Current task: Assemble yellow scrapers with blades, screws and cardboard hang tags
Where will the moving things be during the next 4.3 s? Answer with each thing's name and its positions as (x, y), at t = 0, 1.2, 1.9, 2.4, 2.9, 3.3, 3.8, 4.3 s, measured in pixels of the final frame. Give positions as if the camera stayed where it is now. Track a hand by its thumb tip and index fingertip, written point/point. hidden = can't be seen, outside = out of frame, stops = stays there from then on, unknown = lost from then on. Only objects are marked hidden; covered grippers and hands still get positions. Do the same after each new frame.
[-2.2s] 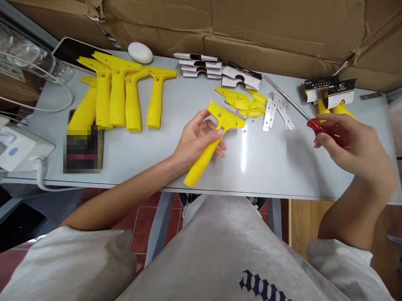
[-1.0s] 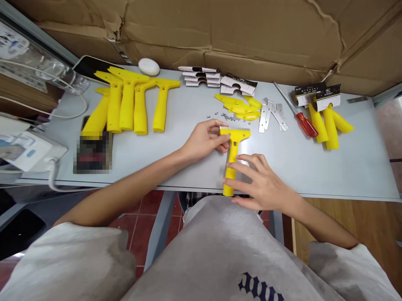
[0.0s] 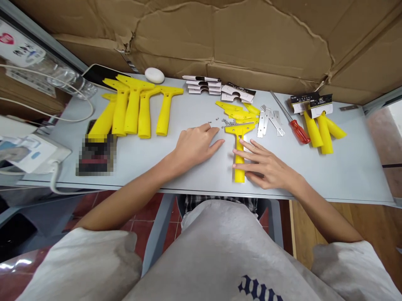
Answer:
left hand: (220, 141)/(216, 135) (218, 159)/(219, 141) (218, 159)/(218, 141) (219, 159)/(217, 141) (219, 159)/(217, 141) (216, 153)/(216, 137) (223, 109)/(229, 97) (221, 104)/(223, 92)
right hand: (248, 173)/(231, 168) (250, 161)/(256, 140) (249, 161)/(257, 140) (249, 161)/(257, 141) (249, 160)/(257, 141) (254, 161)/(258, 144) (245, 105)/(255, 89) (246, 101)/(256, 84)

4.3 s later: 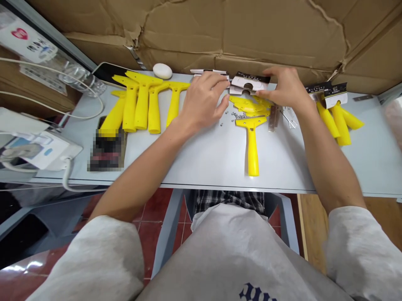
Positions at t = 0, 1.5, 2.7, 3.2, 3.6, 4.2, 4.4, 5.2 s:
yellow scraper with fitted blade: (252, 143) (251, 143) hidden (250, 138) (251, 139) (253, 139) (253, 137) (256, 154)
black and white cardboard hang tag: (250, 82) (258, 210) (260, 189) (260, 170) (259, 166) (257, 157) (256, 152) (258, 152)
left hand: (231, 96)/(232, 85) (243, 133)/(255, 132) unknown
right hand: (255, 94)/(265, 76) (270, 214)/(267, 185) (269, 194)/(269, 174) (267, 180)/(269, 159) (266, 175)/(265, 154) (267, 167)/(264, 146) (266, 162)/(262, 142) (266, 173)/(271, 160)

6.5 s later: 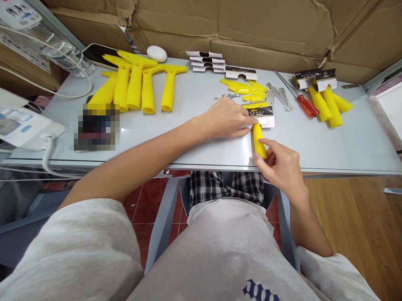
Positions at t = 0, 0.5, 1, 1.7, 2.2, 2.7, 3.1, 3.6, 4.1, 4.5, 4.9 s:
black and white cardboard hang tag: (258, 117) (257, 116) (251, 107) (250, 103) stops
left hand: (246, 126)/(252, 124) (246, 123)/(257, 119) (244, 113)/(248, 112) (239, 111)/(243, 109) (237, 111)/(237, 104) (224, 132)/(225, 116) (223, 133)/(222, 117) stops
right hand: (258, 154)/(256, 143) (259, 154)/(257, 143) (259, 156)/(256, 144) (256, 153)/(255, 141) (269, 137)/(268, 125) (270, 131)/(271, 116) (269, 133)/(269, 117) stops

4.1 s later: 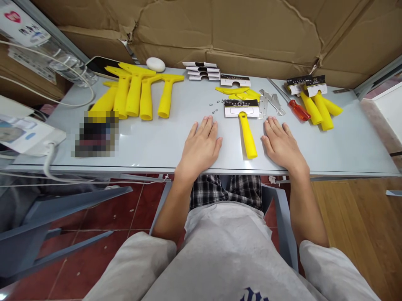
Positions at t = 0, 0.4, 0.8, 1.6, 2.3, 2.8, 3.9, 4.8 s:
yellow scraper with fitted blade: (246, 130) (246, 130) (246, 130) (245, 129) (292, 127) (342, 105) (330, 114) (334, 113)
black and white cardboard hang tag: (241, 109) (241, 109) (241, 109) (241, 108) (287, 102) (330, 88) (323, 93) (327, 92)
left hand: (218, 137)/(216, 123) (218, 137)/(216, 123) (219, 138)/(217, 123) (219, 137)/(217, 122) (216, 137)/(218, 122) (217, 137)/(217, 123) (216, 137)/(216, 123) (200, 124)/(202, 113)
right hand: (263, 136)/(263, 122) (263, 136)/(263, 122) (263, 136)/(263, 122) (238, 124)/(247, 119) (289, 124)/(287, 112) (337, 104)/(337, 90) (326, 103)/(328, 100) (242, 137)/(240, 120)

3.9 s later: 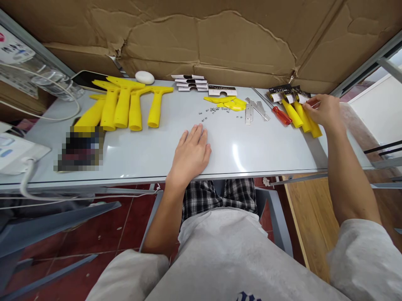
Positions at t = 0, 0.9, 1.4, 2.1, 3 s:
yellow scraper handle without blade: (156, 105) (156, 105) (161, 104) (213, 141) (230, 136)
left hand: (206, 144)/(206, 130) (190, 132)/(192, 122) (166, 127)/(171, 125) (215, 168)/(221, 162) (222, 145)/(221, 128)
right hand: (305, 107)/(307, 105) (231, 142)/(228, 126) (232, 143)/(227, 131) (232, 141)/(230, 128) (242, 137)/(242, 123)

